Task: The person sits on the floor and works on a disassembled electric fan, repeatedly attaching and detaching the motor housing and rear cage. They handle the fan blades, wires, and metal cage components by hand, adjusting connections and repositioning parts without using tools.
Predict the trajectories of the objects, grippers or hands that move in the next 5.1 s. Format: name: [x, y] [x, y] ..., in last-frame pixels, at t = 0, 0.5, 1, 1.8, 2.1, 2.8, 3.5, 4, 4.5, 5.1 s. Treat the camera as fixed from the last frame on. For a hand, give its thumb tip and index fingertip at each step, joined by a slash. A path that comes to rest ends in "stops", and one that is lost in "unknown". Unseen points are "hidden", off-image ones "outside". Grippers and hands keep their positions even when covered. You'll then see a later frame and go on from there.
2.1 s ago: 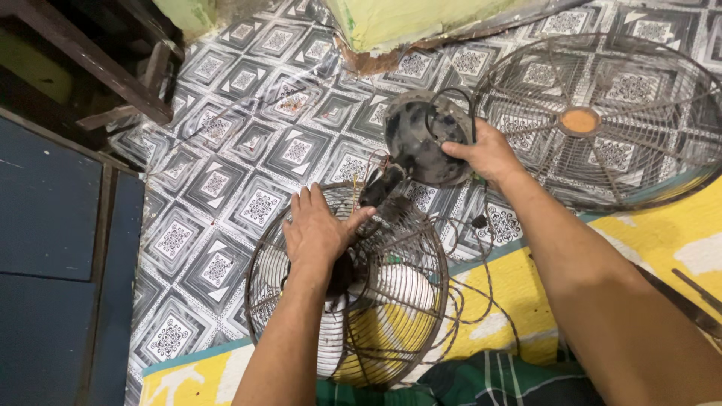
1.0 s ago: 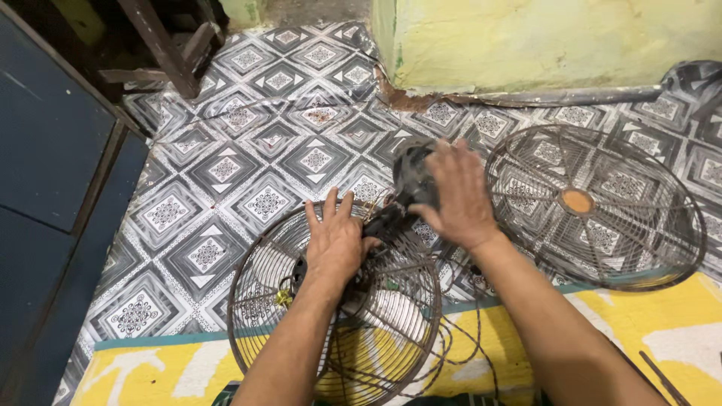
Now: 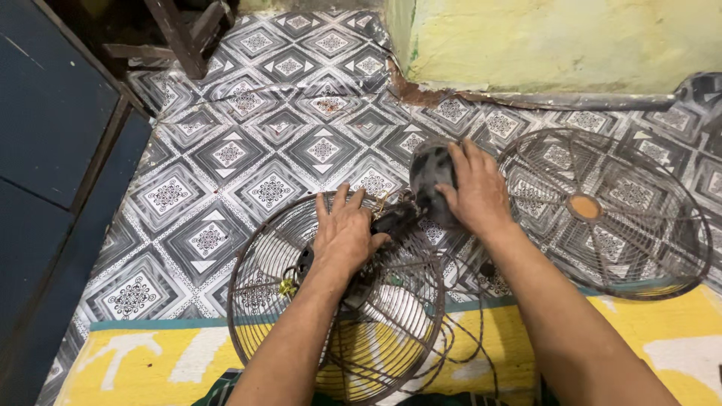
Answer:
black round fan base with neck: [435, 186] [447, 202] [447, 196] [447, 196] [448, 191] [439, 185] [431, 186] [421, 186] [418, 185] [428, 185]
left hand: [387, 245]/[366, 234] [396, 232]/[380, 201] [392, 223]/[379, 191] [391, 226]/[379, 193] [393, 235]/[381, 198] [393, 243]/[394, 212] [384, 229]/[382, 200] [385, 229]/[384, 200] [382, 225]/[382, 206] [379, 221]/[378, 214]
right hand: [436, 185]/[455, 141] [461, 187]/[493, 155] [385, 248]/[393, 179] [401, 240]/[401, 183] [416, 222]/[409, 186] [415, 226]/[401, 192] [409, 216]/[400, 178] [402, 216]/[412, 158] [409, 212]/[409, 165] [410, 211]/[416, 163]

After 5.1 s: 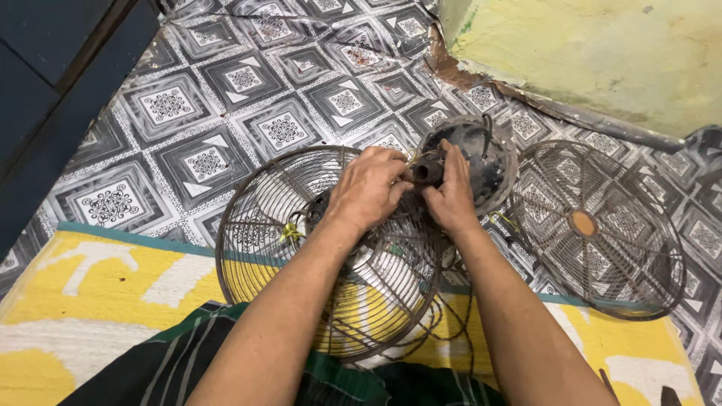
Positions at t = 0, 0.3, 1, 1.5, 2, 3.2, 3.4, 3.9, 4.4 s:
black round fan base with neck: [467, 165] [467, 165] [465, 162] [469, 165] [478, 165] [475, 166] [473, 165] [470, 179] [470, 181]
left hand: [407, 189]/[407, 181] [407, 190]/[398, 184] [410, 190]/[413, 161] [409, 190]/[413, 162] [409, 193]/[412, 165] [411, 203]/[413, 173] stops
right hand: [426, 188]/[446, 141] [427, 183]/[451, 140] [417, 185]/[431, 142] [411, 188]/[431, 146] [411, 195]/[441, 147] [427, 198]/[436, 163] [434, 189]/[432, 165] [441, 172]/[439, 161] [445, 162]/[444, 157]

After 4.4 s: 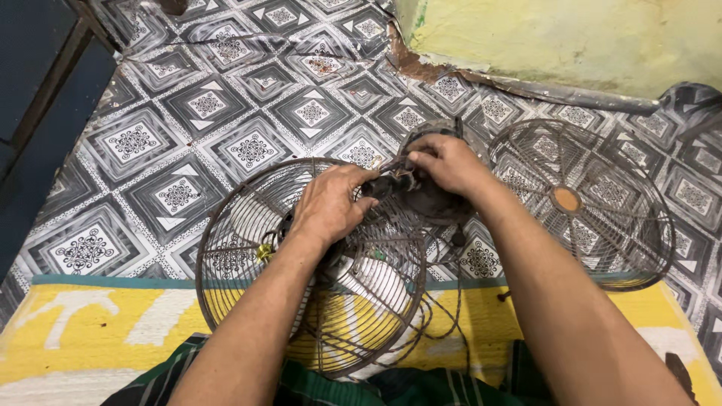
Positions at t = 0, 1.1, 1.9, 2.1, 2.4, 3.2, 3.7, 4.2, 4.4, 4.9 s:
fan head with rear cage, motor and blades: [311, 265] [311, 265] [313, 268] [318, 267] [322, 263] stops
left hand: [372, 206]/[375, 175] [373, 207]/[373, 177] [375, 207]/[374, 169] [381, 207]/[375, 157] [379, 195]/[371, 155] [375, 215]/[366, 184] [373, 201]/[357, 179] [371, 202]/[354, 180] [372, 218]/[358, 183] [367, 202]/[351, 179]
right hand: [412, 159]/[412, 153] [399, 169]/[398, 150] [391, 200]/[386, 155] [390, 203]/[385, 161] [388, 208]/[380, 167] [392, 199]/[388, 159] [392, 201]/[381, 163] [402, 188]/[387, 168] [404, 201]/[386, 177] [397, 209]/[393, 163]

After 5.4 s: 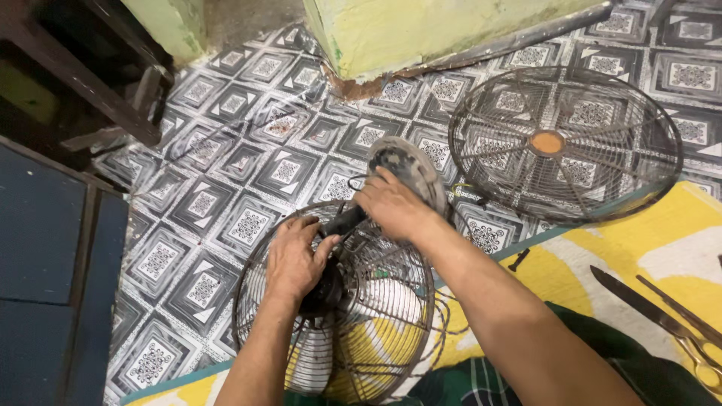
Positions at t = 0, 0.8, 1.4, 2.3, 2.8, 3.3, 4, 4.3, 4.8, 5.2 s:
black round fan base with neck: [402, 184] [404, 178] [403, 179] [430, 184] [419, 183] [399, 192] stops
left hand: [338, 239]/[320, 225] [338, 240]/[326, 213] [335, 236]/[322, 217] [363, 197]/[338, 175] [323, 235]/[316, 226] [280, 223]/[256, 204] [339, 234]/[330, 223] [339, 239]/[334, 226] [335, 236]/[326, 224] [339, 237]/[328, 226]
right hand: [386, 216]/[360, 201] [390, 213]/[355, 189] [383, 218]/[358, 197] [394, 216]/[390, 175] [389, 221]/[368, 183] [370, 220]/[351, 194] [369, 221]/[347, 192] [277, 185]/[300, 107] [260, 342]/[248, 251] [281, 305]/[261, 238]

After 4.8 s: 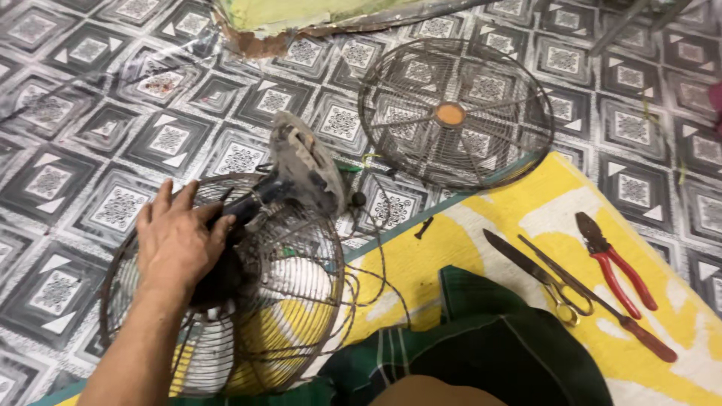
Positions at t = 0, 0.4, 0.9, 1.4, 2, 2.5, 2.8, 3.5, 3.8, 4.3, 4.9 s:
black round fan base with neck: [302, 171] [302, 171] [289, 168] [295, 169] [304, 169] [312, 162] [322, 155] [325, 152] [317, 154] [319, 149] [327, 149]
fan head with rear cage, motor and blades: [223, 286] [227, 293] [222, 295] [225, 292] [226, 293] [225, 295] [227, 293] [225, 293] [227, 295] [220, 299] [214, 307]
left hand: [231, 222]/[219, 207] [236, 222]/[221, 210] [229, 229]/[214, 211] [232, 229]/[216, 211] [242, 238]/[220, 218] [230, 240]/[222, 211] [237, 231]/[220, 197] [190, 218]/[188, 194] [185, 225]/[195, 195] [201, 238]/[204, 196] [199, 235]/[208, 211]
right hand: [112, 381]/[84, 260] [148, 322]/[112, 237] [290, 196]/[270, 174] [286, 196]/[269, 173] [290, 192]/[275, 170] [309, 189]/[282, 159] [318, 183]/[291, 150] [324, 176]/[288, 150] [310, 174]/[284, 157] [303, 173]/[283, 161] [322, 172]/[294, 158]

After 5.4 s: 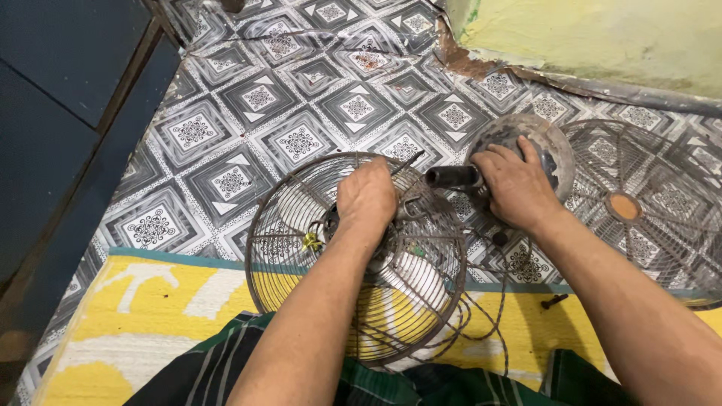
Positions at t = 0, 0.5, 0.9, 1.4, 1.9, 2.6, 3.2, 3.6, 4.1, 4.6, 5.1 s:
black round fan base with neck: [516, 167] [502, 176] [487, 184] [493, 195] [496, 197] [510, 177] [518, 179] [518, 179] [517, 181] [510, 174] [513, 178]
left hand: [387, 184]/[378, 176] [367, 175]/[366, 169] [360, 179]/[362, 171] [371, 180]/[375, 172] [417, 213]/[395, 151] [412, 233]/[391, 155] [410, 224]/[392, 168] [412, 223]/[389, 203] [417, 222]/[391, 206] stops
right hand: [497, 189]/[474, 160] [477, 195]/[465, 168] [452, 207]/[462, 153] [483, 167]/[528, 133] [491, 175]/[527, 165] [510, 162]/[547, 132] [519, 168]/[554, 141] [512, 163]/[550, 135] [506, 163]/[540, 144] [514, 178]/[544, 151] [520, 170]/[543, 155]

